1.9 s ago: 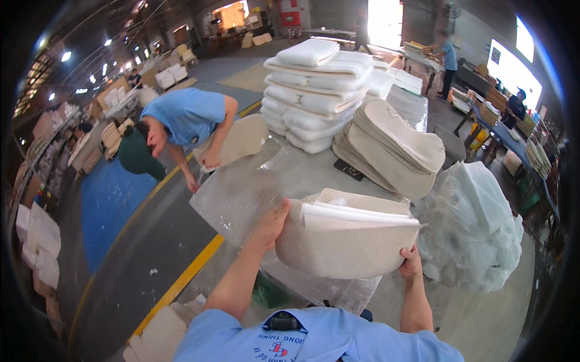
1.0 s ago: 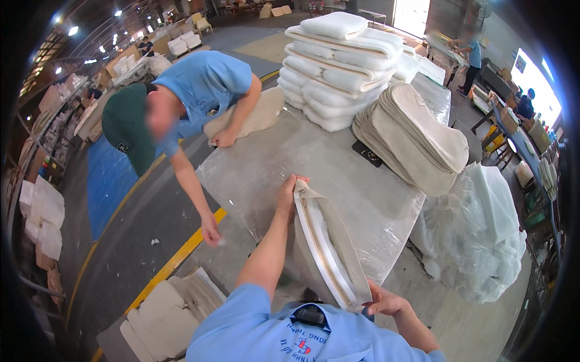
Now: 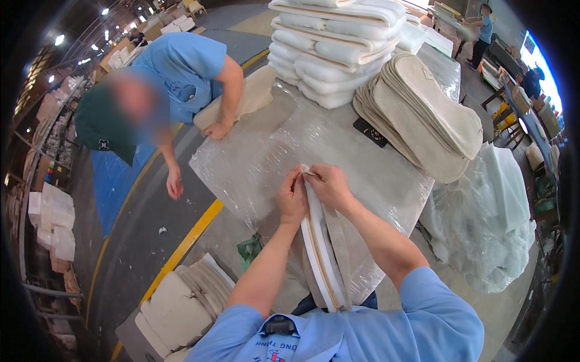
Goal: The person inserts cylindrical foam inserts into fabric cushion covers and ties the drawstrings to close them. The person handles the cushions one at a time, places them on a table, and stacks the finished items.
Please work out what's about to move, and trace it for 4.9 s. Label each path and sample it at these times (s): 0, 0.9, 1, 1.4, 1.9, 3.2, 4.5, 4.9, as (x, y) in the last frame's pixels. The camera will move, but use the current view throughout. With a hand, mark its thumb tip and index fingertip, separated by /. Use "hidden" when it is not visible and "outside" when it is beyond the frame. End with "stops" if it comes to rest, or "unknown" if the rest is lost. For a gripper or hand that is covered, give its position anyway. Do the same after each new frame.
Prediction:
beige fabric cushion cover with white foam insert: (324, 243) (331, 244) (336, 246) (332, 241) (332, 240) (323, 243) (316, 245) (311, 241)
left hand: (302, 176)/(302, 168) (308, 191)/(310, 175) (315, 206)/(319, 187) (295, 218)/(295, 213) (272, 264)/(271, 263) (282, 173)/(285, 172) (293, 192)/(291, 198) (285, 196)/(284, 204)
right hand: (307, 175)/(311, 174) (316, 193)/(316, 193) (323, 194)/(321, 194) (328, 198)/(324, 190) (327, 200)/(324, 189) (290, 169)/(283, 167) (289, 177)/(285, 180) (288, 174)/(282, 181)

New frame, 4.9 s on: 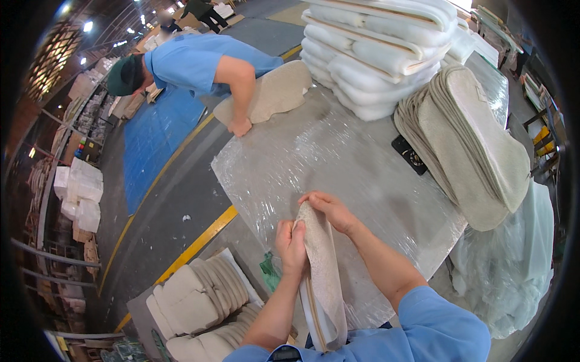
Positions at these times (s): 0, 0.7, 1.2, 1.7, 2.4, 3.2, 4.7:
beige fabric cushion cover with white foam insert: (321, 276) (325, 283) (322, 278) (326, 267) (322, 272) (351, 270) (358, 300)
left hand: (302, 224)/(300, 231) (305, 224)/(302, 234) (299, 216)/(300, 199) (312, 201)/(314, 195) (300, 179)/(313, 187) (258, 230)/(270, 225) (281, 292)/(283, 279)
right hand: (309, 199)/(302, 205) (299, 203)/(304, 210) (313, 242)/(320, 209) (320, 212)/(323, 210) (308, 226)/(309, 218) (436, 271)/(417, 258) (438, 296)/(429, 288)

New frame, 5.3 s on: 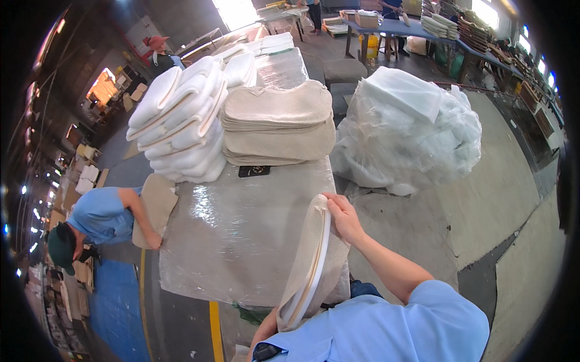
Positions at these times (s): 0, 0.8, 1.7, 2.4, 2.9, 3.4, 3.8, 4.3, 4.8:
beige fabric cushion cover with white foam insert: (313, 262) (314, 256) (300, 254) (294, 242) (294, 243) (293, 243) (297, 246) (299, 249) (276, 248)
left hand: (283, 303)/(288, 302) (283, 221)/(275, 215) (276, 201)/(276, 197) (280, 203)/(274, 195) (284, 207)/(272, 198) (284, 206)/(275, 193) (284, 200)/(278, 189) (286, 201)/(282, 193) (275, 254)/(265, 243)
right hand: (329, 202)/(326, 192) (275, 194)/(276, 193) (287, 197)/(286, 196) (285, 197)/(285, 198) (266, 159)/(254, 173) (272, 169)/(262, 168) (285, 190)/(282, 181) (291, 195)/(292, 196) (291, 187)/(284, 193)

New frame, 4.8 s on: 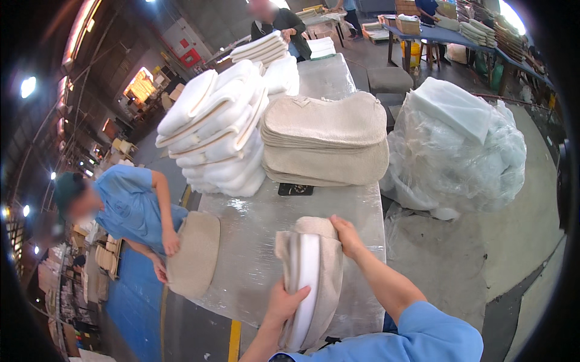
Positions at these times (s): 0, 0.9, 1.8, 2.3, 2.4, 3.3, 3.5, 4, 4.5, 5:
beige fabric cushion cover with white foam insert: (310, 281) (292, 275) (343, 300) (343, 319) (343, 318) (340, 320) (341, 281) (390, 234) (336, 302) (341, 307)
left hand: (308, 289)/(299, 275) (235, 262)/(252, 244) (325, 279)/(335, 274) (339, 288)/(341, 296) (340, 287)/(341, 295) (319, 244)/(324, 260) (317, 217)/(321, 211) (361, 268)/(349, 243) (342, 314)/(336, 296) (289, 323)/(286, 320)
right hand: (332, 215)/(324, 220) (315, 301)/(319, 275) (355, 278)/(346, 255) (353, 297)/(358, 290) (352, 296)/(357, 290) (324, 313)/(319, 302) (337, 267)/(338, 264) (447, 196)/(436, 208) (403, 256)/(392, 266) (388, 286)/(398, 277)

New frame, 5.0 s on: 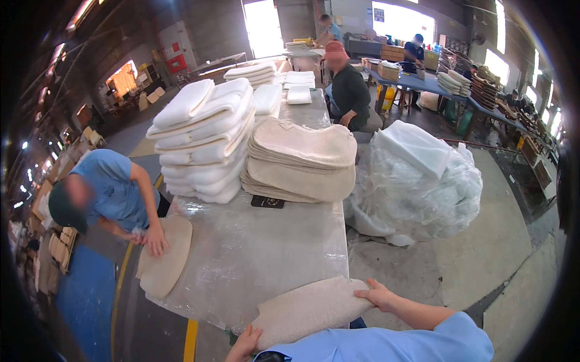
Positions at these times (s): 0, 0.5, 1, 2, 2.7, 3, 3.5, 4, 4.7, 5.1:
beige fabric cushion cover with white foam insert: (310, 310) (319, 313) (316, 310) (317, 314) (315, 313) (314, 307) (306, 300) (307, 289) (309, 287) (299, 288)
left hand: (258, 326)/(253, 325) (266, 327)/(259, 325) (263, 305)/(255, 303) (299, 287)/(293, 293) (291, 291)/(287, 292) (252, 336)/(257, 331) (225, 318)/(246, 315) (218, 299)/(238, 293) (245, 308)/(250, 303) (255, 301)/(240, 298)
right hand: (355, 290)/(363, 285) (346, 292)/(359, 300) (340, 274)/(349, 275) (327, 279)/(332, 281) (324, 273)/(326, 272) (369, 287)/(364, 285) (378, 257)/(357, 272) (385, 250)/(367, 256) (373, 253)/(364, 254) (346, 266)/(344, 264)

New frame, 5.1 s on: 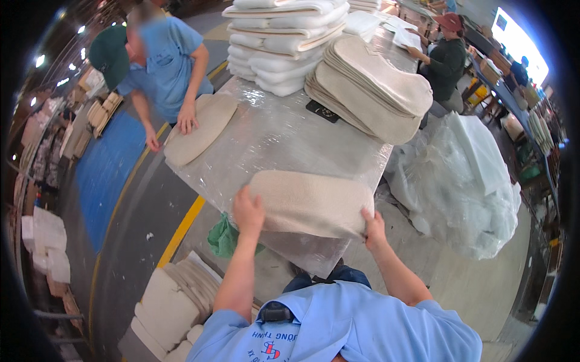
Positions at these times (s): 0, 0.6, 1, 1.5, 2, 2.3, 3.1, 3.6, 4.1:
beige fabric cushion cover with white foam insert: (311, 204) (299, 219) (298, 221) (300, 219) (303, 222) (301, 220) (300, 215) (294, 234) (271, 296)
left hand: (264, 196)/(251, 187) (316, 256)/(302, 243) (301, 248)/(299, 247) (292, 244)/(283, 241) (298, 199)/(287, 183) (294, 205)/(281, 188) (287, 251)/(273, 245) (309, 269)/(318, 261) (274, 322)/(285, 313)
right hand: (363, 208)/(362, 206) (342, 224)/(342, 206) (324, 233)/(320, 207) (319, 261)/(307, 235) (317, 265)/(304, 242) (321, 265)/(308, 248) (334, 199)/(331, 189) (321, 227)/(315, 220) (286, 297)/(280, 280)

